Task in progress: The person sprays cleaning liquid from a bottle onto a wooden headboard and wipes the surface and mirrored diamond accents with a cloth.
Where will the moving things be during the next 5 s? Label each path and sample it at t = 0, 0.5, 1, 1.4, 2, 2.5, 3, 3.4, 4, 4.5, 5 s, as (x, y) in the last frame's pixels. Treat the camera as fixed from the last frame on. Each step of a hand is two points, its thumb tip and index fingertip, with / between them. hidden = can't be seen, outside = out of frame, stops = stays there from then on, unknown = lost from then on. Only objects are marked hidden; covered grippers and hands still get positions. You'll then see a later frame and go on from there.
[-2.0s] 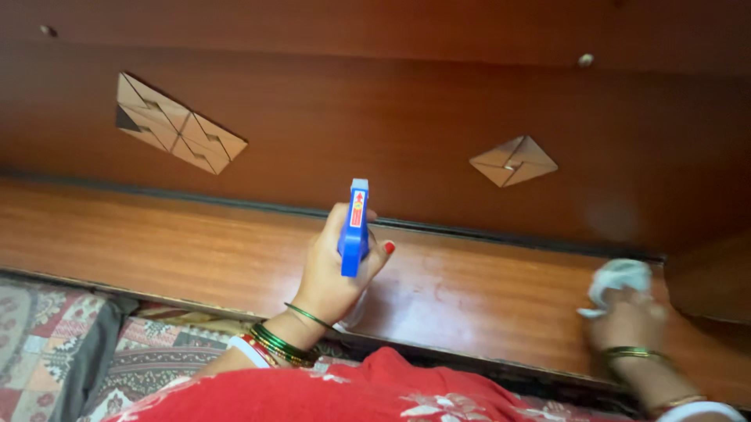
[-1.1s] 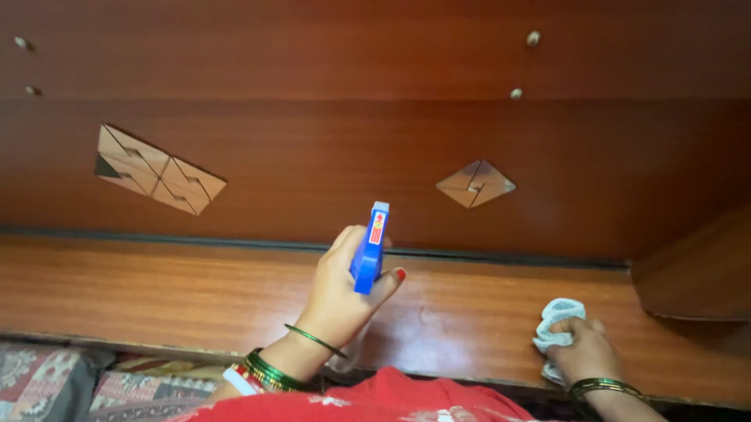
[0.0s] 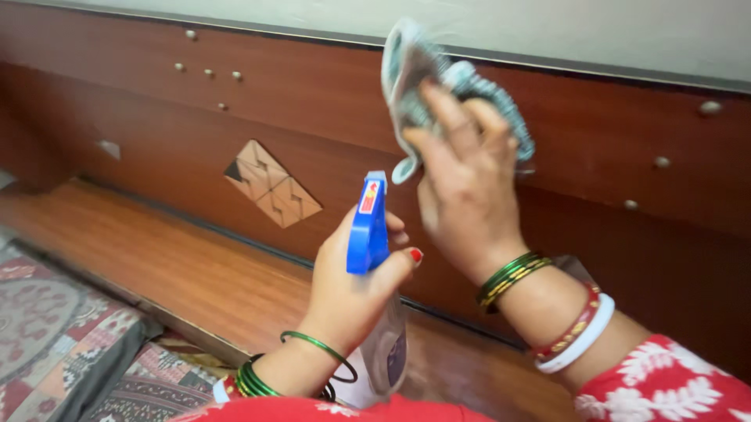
spray bottle with blue trigger head: (368, 246) (347, 254) (374, 264) (324, 274) (281, 279) (264, 266) (252, 275) (253, 277) (260, 269) (262, 269) (273, 278)
light blue cleaning cloth: (446, 103) (536, 128) outside (477, 62) (313, 117) (510, 105) (376, 89) (256, 87) (404, 115) (475, 81) (285, 37)
left hand: (412, 256)/(397, 230) (390, 256)/(377, 228) (412, 275)/(409, 242) (359, 278)/(353, 248) (310, 280)/(302, 253) (296, 263)/(283, 241) (283, 271)/(269, 251) (279, 277)/(269, 252) (290, 267)/(279, 245) (292, 266)/(280, 244) (297, 280)/(280, 260)
right hand: (433, 170)/(413, 139) (526, 193)/(508, 165) outside (447, 83)/(441, 47) (313, 155)/(288, 150) (511, 162)/(477, 145) (353, 125)/(323, 73) (259, 135)/(227, 108) (410, 165)/(373, 131) (463, 104)/(443, 50) (215, 53)/(198, 50)

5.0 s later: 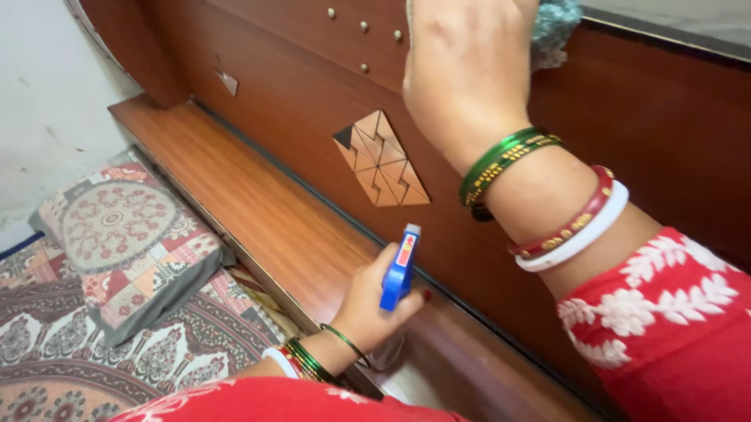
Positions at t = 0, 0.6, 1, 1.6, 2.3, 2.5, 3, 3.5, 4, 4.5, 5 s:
spray bottle with blue trigger head: (398, 282) (407, 259) (421, 269) (437, 285) (420, 272) (423, 268) (498, 307) (481, 307) (467, 303) (453, 277) (441, 278)
light blue cleaning cloth: (543, 29) (729, 85) outside (691, 56) outside outside outside outside outside outside (658, 289)
left hand: (423, 294)/(409, 265) (437, 272)/(425, 247) (453, 277)/(440, 252) (466, 300)/(455, 269) (452, 284)/(441, 258) (454, 282)/(443, 255) (528, 328)/(526, 295) (511, 329)/(510, 292) (497, 325)/(489, 292) (483, 299)/(472, 276) (464, 302)/(459, 277)
right hand: (444, 33)/(429, 26) (682, 119)/(659, 53) outside (590, 106)/(598, 38) (705, 248)/(684, 229) outside unknown

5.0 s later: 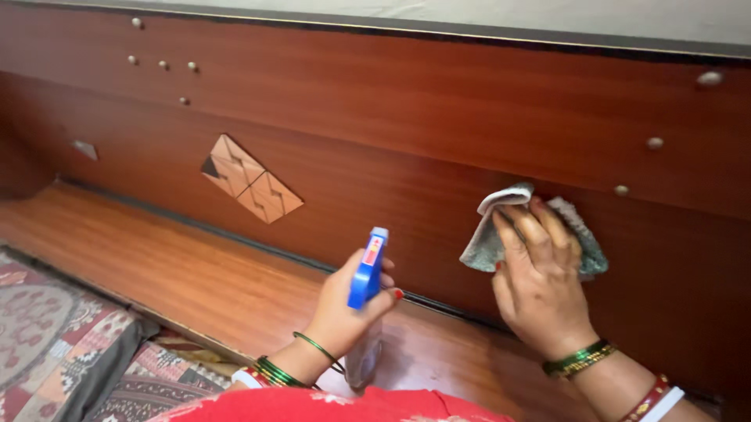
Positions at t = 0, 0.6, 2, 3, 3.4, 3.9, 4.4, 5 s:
spray bottle with blue trigger head: (366, 282) (306, 304) (329, 323) (329, 311) (326, 325) (308, 345) (302, 347) (328, 330)
light blue cleaning cloth: (530, 232) (378, 240) (311, 174) (497, 231) (442, 211) (310, 154) (381, 240) (447, 216)
left hand: (393, 297)/(382, 275) (338, 313)/(329, 288) (356, 337)/(347, 308) (361, 325)/(350, 299) (357, 344)/(349, 313) (341, 361)/(332, 326) (332, 360)/(324, 325) (356, 352)/(353, 320)
right hand: (502, 265)/(498, 216) (378, 275)/(355, 245) (313, 206)/(282, 169) (488, 272)/(471, 221) (424, 254)/(418, 195) (303, 200)/(281, 148) (392, 271)/(354, 236) (449, 262)/(418, 214)

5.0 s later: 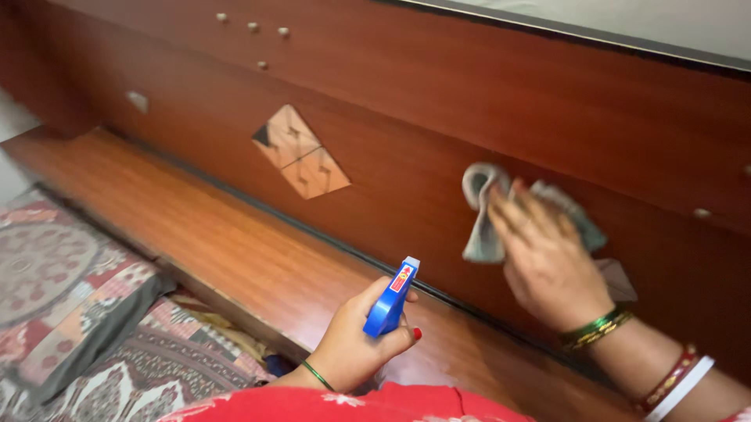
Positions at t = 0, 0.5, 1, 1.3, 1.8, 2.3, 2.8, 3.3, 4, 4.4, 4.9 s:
spray bottle with blue trigger head: (387, 309) (394, 306) (392, 294) (399, 295) (396, 303) (416, 288) (489, 290) (525, 293) (534, 298) (540, 298) (538, 303)
light blue cleaning cloth: (522, 213) (524, 250) (499, 181) (450, 140) (420, 143) (507, 210) (722, 241) outside outside outside outside
left hand: (415, 335)/(412, 303) (421, 333)/(419, 300) (425, 318)/(417, 286) (435, 317)/(422, 284) (429, 324)/(419, 290) (447, 314)/(443, 281) (519, 321)/(518, 291) (555, 327)/(557, 296) (564, 330)/(565, 300) (570, 334)/(570, 304) (566, 338)/(567, 307)
right hand: (515, 260)/(492, 206) (519, 288)/(494, 241) (486, 222)/(467, 171) (437, 181)/(420, 123) (410, 181)/(389, 134) (504, 245)/(478, 198) (693, 282)/(717, 217) outside outside outside outside/(742, 251)

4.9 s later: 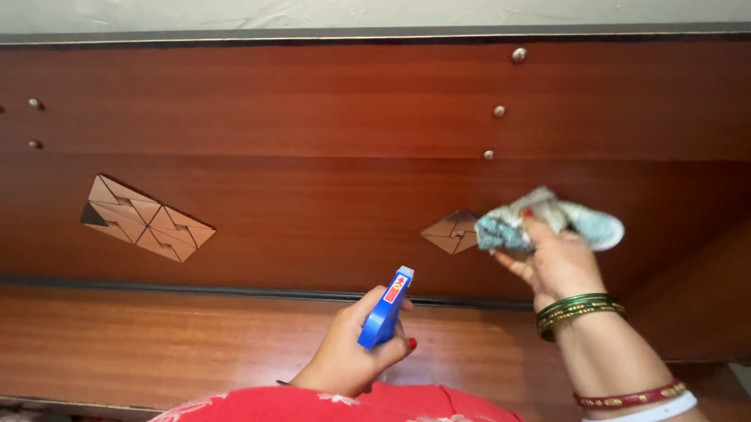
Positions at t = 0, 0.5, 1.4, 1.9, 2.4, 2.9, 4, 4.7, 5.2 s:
spray bottle with blue trigger head: (381, 320) (377, 325) (361, 318) (370, 320) (428, 294) (420, 290) (321, 321) (317, 321) (310, 323)
light blue cleaning cloth: (544, 224) (534, 239) (454, 227) (465, 249) (470, 259) (476, 264) (450, 226) (455, 227) (493, 249)
left hand: (410, 343)/(406, 314) (408, 347)/(404, 315) (388, 342)/(385, 311) (395, 341)/(391, 310) (446, 324)/(440, 289) (439, 321)/(428, 297) (352, 329)/(342, 305) (347, 330)/(335, 307) (340, 330)/(329, 307)
right hand: (526, 218)/(518, 214) (522, 232)/(519, 229) (448, 225)/(473, 212) (462, 251)/(462, 237) (454, 266)/(457, 253) (466, 269)/(477, 252) (447, 227)/(446, 216) (453, 223)/(450, 214) (493, 246)/(491, 238)

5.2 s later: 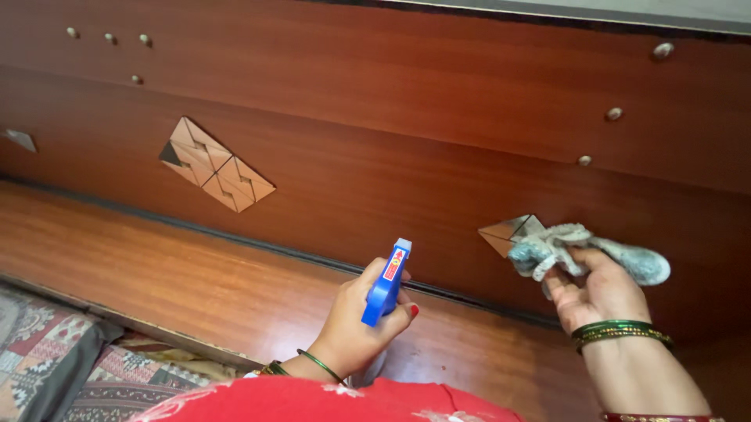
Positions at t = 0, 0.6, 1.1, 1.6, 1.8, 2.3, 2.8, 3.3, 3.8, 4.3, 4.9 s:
spray bottle with blue trigger head: (383, 295) (381, 297) (381, 298) (383, 298) (381, 296) (376, 298) (382, 298) (365, 312) (338, 298) (355, 300) (339, 297)
light blue cleaning cloth: (577, 252) (561, 234) (563, 240) (506, 257) (469, 247) (522, 210) (458, 269) (436, 212) (454, 287) (488, 244) (470, 268)
left hand: (413, 309)/(403, 283) (410, 310)/(400, 283) (411, 309)/(402, 284) (413, 310)/(403, 284) (411, 309)/(402, 282) (409, 311)/(400, 282) (414, 310)/(403, 280) (397, 319)/(387, 287) (368, 303)/(357, 275) (380, 319)/(379, 289) (361, 315)/(369, 286)
right hand: (579, 250)/(576, 240) (551, 227)/(558, 220) (534, 273)/(565, 239) (498, 259)/(500, 250) (474, 245)/(469, 238) (544, 208)/(538, 196) (461, 268)/(459, 260) (447, 211)/(437, 206) (458, 286)/(456, 278) (492, 245)/(490, 235) (492, 273)/(484, 256)

